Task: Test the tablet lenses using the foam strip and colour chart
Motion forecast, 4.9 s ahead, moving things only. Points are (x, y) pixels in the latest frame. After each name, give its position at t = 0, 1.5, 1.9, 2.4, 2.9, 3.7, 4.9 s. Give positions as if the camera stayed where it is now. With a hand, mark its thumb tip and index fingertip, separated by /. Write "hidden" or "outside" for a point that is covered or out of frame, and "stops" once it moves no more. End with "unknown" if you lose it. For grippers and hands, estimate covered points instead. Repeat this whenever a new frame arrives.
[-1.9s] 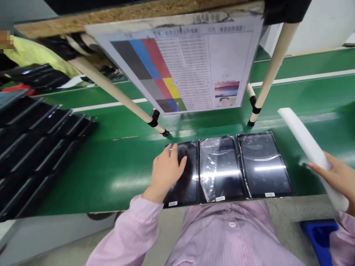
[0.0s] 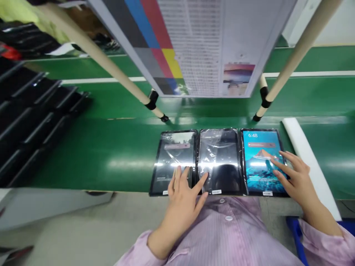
white foam strip: (308, 161) hidden (240, 154) (237, 155) (240, 151) (243, 156) (294, 161)
left hand: (201, 191)/(205, 175) (152, 166)/(152, 151) (167, 205)/(172, 192) (162, 212)/(168, 194) (183, 214)/(188, 201) (228, 198)/(236, 192) (217, 201)/(228, 195)

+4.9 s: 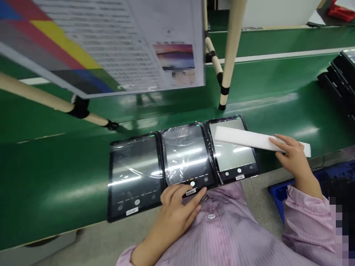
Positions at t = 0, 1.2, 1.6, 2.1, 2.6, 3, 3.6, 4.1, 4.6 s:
black tablet in plastic film: (136, 175) (136, 175) (136, 175) (125, 177) (90, 149) (96, 138) (54, 180) (106, 175) (137, 174)
left hand: (193, 201)/(204, 191) (149, 218)/(156, 203) (111, 196)/(110, 180) (77, 205)/(100, 180) (29, 247)/outside (138, 197)/outside outside/(3, 185) (20, 238)/(31, 198) (99, 187)/(108, 171)
right hand: (277, 149)/(267, 140) (255, 156)/(259, 144) (254, 151)/(258, 140) (168, 170)/(166, 153) (132, 144)/(132, 136) (132, 144)/(134, 139) unknown

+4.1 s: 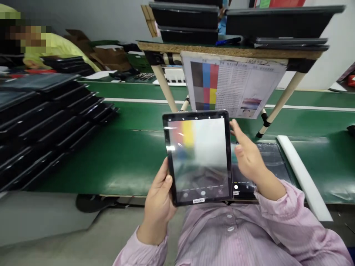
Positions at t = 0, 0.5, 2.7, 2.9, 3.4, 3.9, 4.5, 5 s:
black tablet in plastic film: (199, 157) (194, 169) (200, 167) stops
black tablet in plastic film: (242, 177) (242, 177) (219, 138) (221, 137) (220, 132) (211, 151) (227, 160) (231, 164)
black tablet in plastic film: (275, 161) (275, 161) (275, 161) (275, 161) (275, 161) (275, 161) (275, 161) (266, 172)
left hand: (170, 173)/(167, 158) (178, 168)/(177, 161) (181, 176)/(185, 155) (200, 179)/(174, 152) (220, 177)/(174, 153) (179, 166)/(173, 148) (207, 160)/(198, 148) unknown
right hand: (238, 144)/(236, 118) (241, 140)/(241, 140) (267, 139)/(253, 116) (264, 142)/(261, 111) (261, 126)/(233, 119) (260, 140)/(242, 116) (272, 147)/(267, 127) (273, 144)/(270, 148)

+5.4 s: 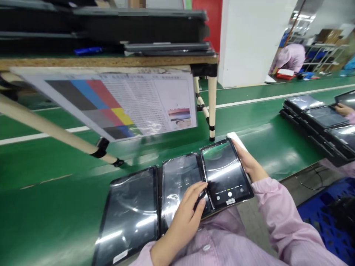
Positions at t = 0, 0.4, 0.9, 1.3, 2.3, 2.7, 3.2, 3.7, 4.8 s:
black tablet in plastic film: (225, 174) (232, 175) (137, 166) (128, 162) (161, 176) (224, 169) stops
left hand: (202, 196)/(207, 184) (194, 197)/(197, 183) (134, 225)/(42, 211) (139, 220)/(27, 218) (121, 199)/(122, 179) (200, 174)/(199, 165) (186, 198)/(192, 182) (151, 205)/(152, 192) (113, 223)/(109, 204)
right hand: (233, 145)/(228, 139) (233, 154)/(236, 138) (173, 136)/(159, 127) (162, 129)/(150, 118) (186, 159)/(186, 118) (243, 137)/(235, 131) (226, 171)/(219, 167) (217, 183)/(210, 171) (236, 176)/(235, 172)

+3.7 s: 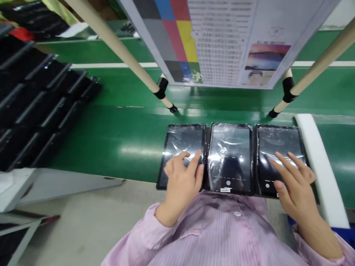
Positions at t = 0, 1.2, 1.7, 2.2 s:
left hand: (199, 164)/(200, 151) (169, 162)/(167, 146) (165, 155)/(167, 147) (187, 166)/(193, 156)
right hand: (274, 178)/(269, 161) (296, 178)/(294, 171) unknown

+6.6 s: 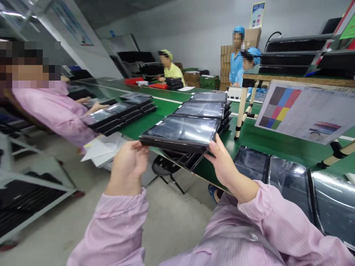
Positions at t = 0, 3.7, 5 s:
stack of black trays with tablets: (194, 126) (226, 125) (226, 125)
left hand: (138, 139)/(144, 139) (261, 152)/(260, 151) (229, 177)/(237, 171)
right hand: (208, 139)/(209, 127) outside/(347, 181) unknown

